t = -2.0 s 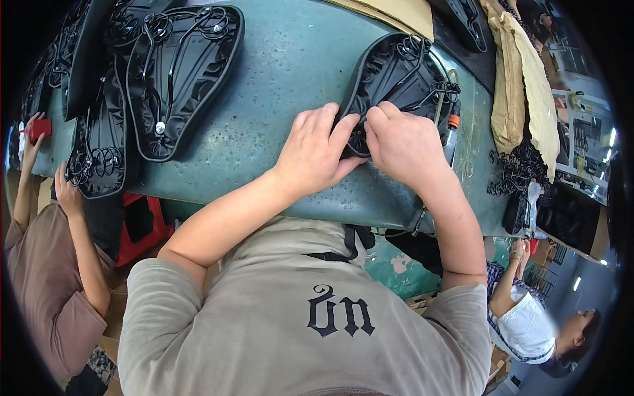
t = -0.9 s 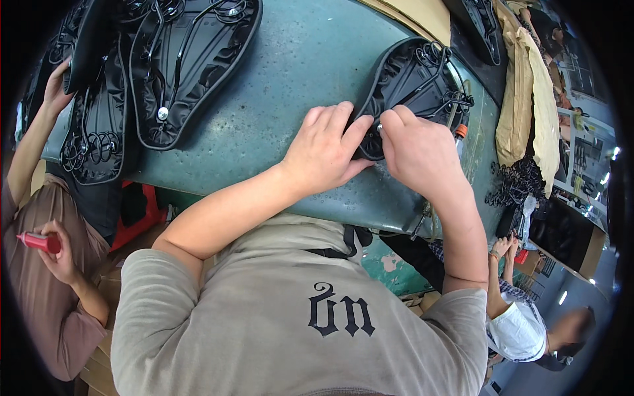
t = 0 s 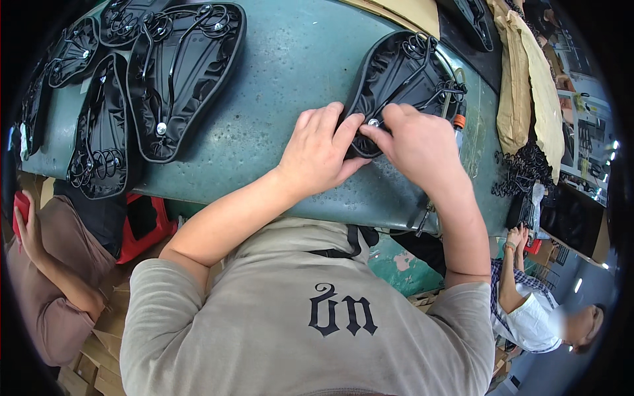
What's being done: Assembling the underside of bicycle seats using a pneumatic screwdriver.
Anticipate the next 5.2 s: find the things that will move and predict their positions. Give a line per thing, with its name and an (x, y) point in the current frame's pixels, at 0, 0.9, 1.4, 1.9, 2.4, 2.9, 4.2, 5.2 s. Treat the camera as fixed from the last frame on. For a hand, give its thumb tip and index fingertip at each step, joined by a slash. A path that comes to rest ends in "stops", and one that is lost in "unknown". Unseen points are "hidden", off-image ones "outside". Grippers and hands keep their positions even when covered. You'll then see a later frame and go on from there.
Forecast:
pneumatic screwdriver with orange collar: (459, 139) (459, 139) (453, 154) (533, 234) (498, 173) (466, 127) (514, 235) (522, 199)
black bicycle seat: (395, 87) (383, 87) (369, 83) (398, 86) (410, 88) (426, 103) (346, 133) (328, 146)
right hand: (379, 125)/(393, 128) (384, 135)/(396, 144) (439, 152)/(458, 155) (520, 229)/(535, 191) (480, 158)/(507, 116) (454, 117)/(461, 104) (485, 232)/(515, 208) (535, 207)/(549, 162)

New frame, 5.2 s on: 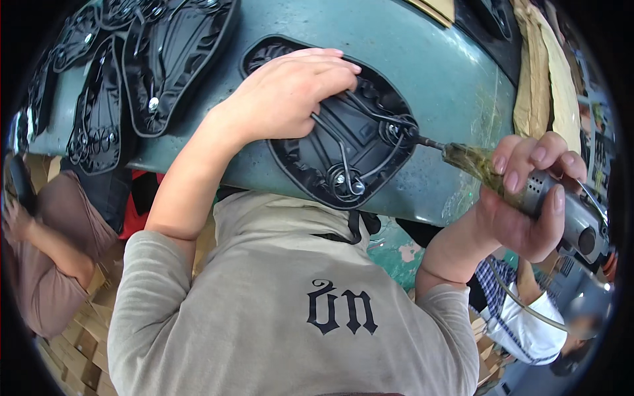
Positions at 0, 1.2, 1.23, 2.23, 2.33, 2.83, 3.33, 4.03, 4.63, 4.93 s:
pneumatic screwdriver with orange collar: (540, 196) (515, 172) (516, 172) (522, 136) (519, 142) (525, 163) (523, 156) (509, 174) (509, 168) (505, 178)
black bicycle seat: (335, 129) outside (127, 4) hidden hidden hidden hidden hidden hidden hidden
black bicycle seat: hidden outside outside outside outside outside outside (376, 15) (383, 51) (382, 49)
left hand: (301, 97)/(341, 84) (98, 17)/(88, 18) unknown
right hand: (552, 209)/(573, 156) (497, 142)/(507, 130) (498, 145)/(507, 134) (502, 112)/(519, 103) (500, 115)/(518, 108) (505, 131)/(522, 129) (505, 128)/(522, 123) (484, 147)/(509, 132) (482, 142)/(502, 128) (480, 153)/(503, 138)

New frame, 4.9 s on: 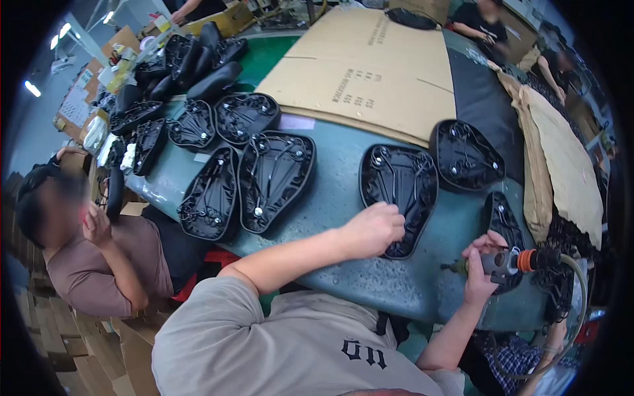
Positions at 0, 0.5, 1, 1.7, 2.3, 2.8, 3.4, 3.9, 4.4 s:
pneumatic screwdriver with orange collar: (495, 263) (487, 283) (450, 242) (446, 242) (477, 272) (430, 251) (460, 290) (465, 236) (469, 234)
black bicycle seat: (398, 193) (395, 197) (398, 193) (405, 196) (361, 219) (351, 220) (353, 235) stops
left hand: (392, 242)/(392, 239) (378, 210)/(354, 188) (383, 215)/(358, 184) (379, 206)/(364, 178) (386, 214)/(375, 193) (386, 215)/(374, 201) (380, 231)/(375, 222) (376, 235)/(377, 229) (375, 235)/(378, 228)
right hand: (472, 251)/(489, 234) (471, 272)/(493, 243) (410, 235)/(430, 220) (400, 235)/(412, 228) (463, 267)/(481, 230) (407, 245)/(424, 221) (469, 299)/(480, 246) (464, 228)/(464, 193) (471, 229)/(471, 190)

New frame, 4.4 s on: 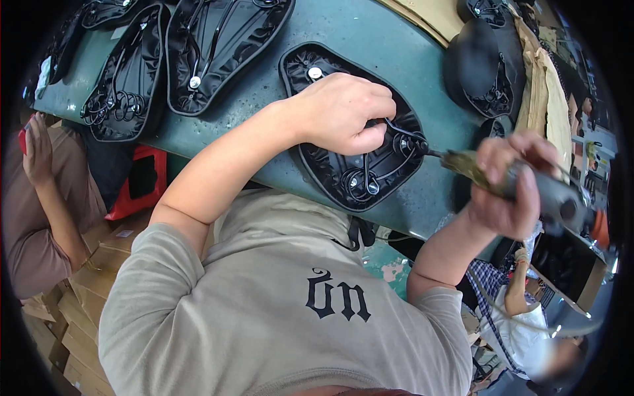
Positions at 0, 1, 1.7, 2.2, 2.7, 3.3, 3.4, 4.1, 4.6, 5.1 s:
pneumatic screwdriver with orange collar: (525, 188) (501, 201) (482, 165) (484, 245) (528, 222) (504, 173) (515, 179) (536, 288) (522, 270) (506, 243)
black bicycle seat: (357, 131) (98, 10) hidden hidden hidden hidden (103, 40) stops
black bicycle seat: (493, 132) (493, 132) (493, 132) (444, 156) (441, 140) (424, 148) (436, 152) (419, 151) (391, 129) (384, 127)
left hand: (376, 128)/(379, 119) (87, 22)/(78, 28) (216, 37)/(225, 18) (367, 180)/(401, 158) (382, 171)/(400, 160) (380, 171)/(400, 159) (384, 171)/(405, 159) (343, 154)/(342, 131) (382, 134)/(408, 107) (381, 123)/(403, 104)
right hand: (528, 184)/(544, 141) (481, 176)/(502, 168) (466, 160)/(473, 160) (454, 240)/(475, 223) (505, 192)/(532, 167) (453, 138)/(477, 129) (466, 144)/(486, 139) (531, 277)/(559, 239) (513, 253)/(539, 234) (480, 213)/(505, 201)

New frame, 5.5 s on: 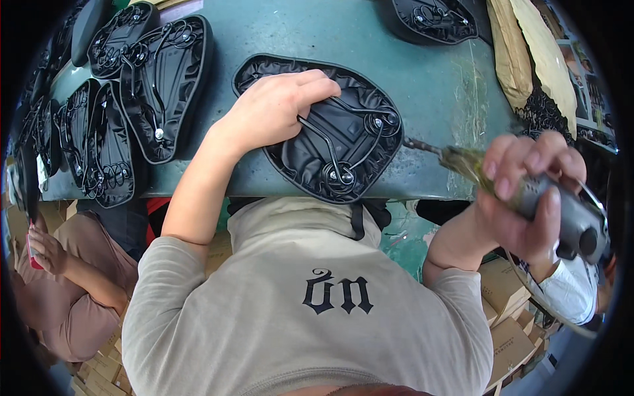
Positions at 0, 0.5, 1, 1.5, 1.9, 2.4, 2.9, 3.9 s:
pneumatic screwdriver with orange collar: (540, 203) (496, 124) (531, 158) (500, 149) (485, 73) (426, 73) (544, 118) (479, 46)
black bicycle seat: (325, 129) (328, 123) (316, 109) (69, 101) (82, 114) (79, 124) stops
black bicycle seat: (431, 18) (431, 18) (431, 18) (431, 18) (429, 13) (381, 58) (340, 157) (344, 166)
left hand: (292, 113)/(329, 94) (303, 113)/(333, 95) (279, 108)/(297, 85) (60, 117)/(56, 121) (69, 127)/(57, 130) (254, 74)/(248, 54) (329, 103)/(313, 101) (327, 108)/(309, 109)
right hand: (551, 217)/(574, 155) (476, 115)/(475, 86) (501, 127)/(510, 105) (473, 128)/(489, 115) (460, 57)/(465, 43) (404, 97)/(400, 77) (527, 90)/(535, 61) (447, 25)/(440, 27)

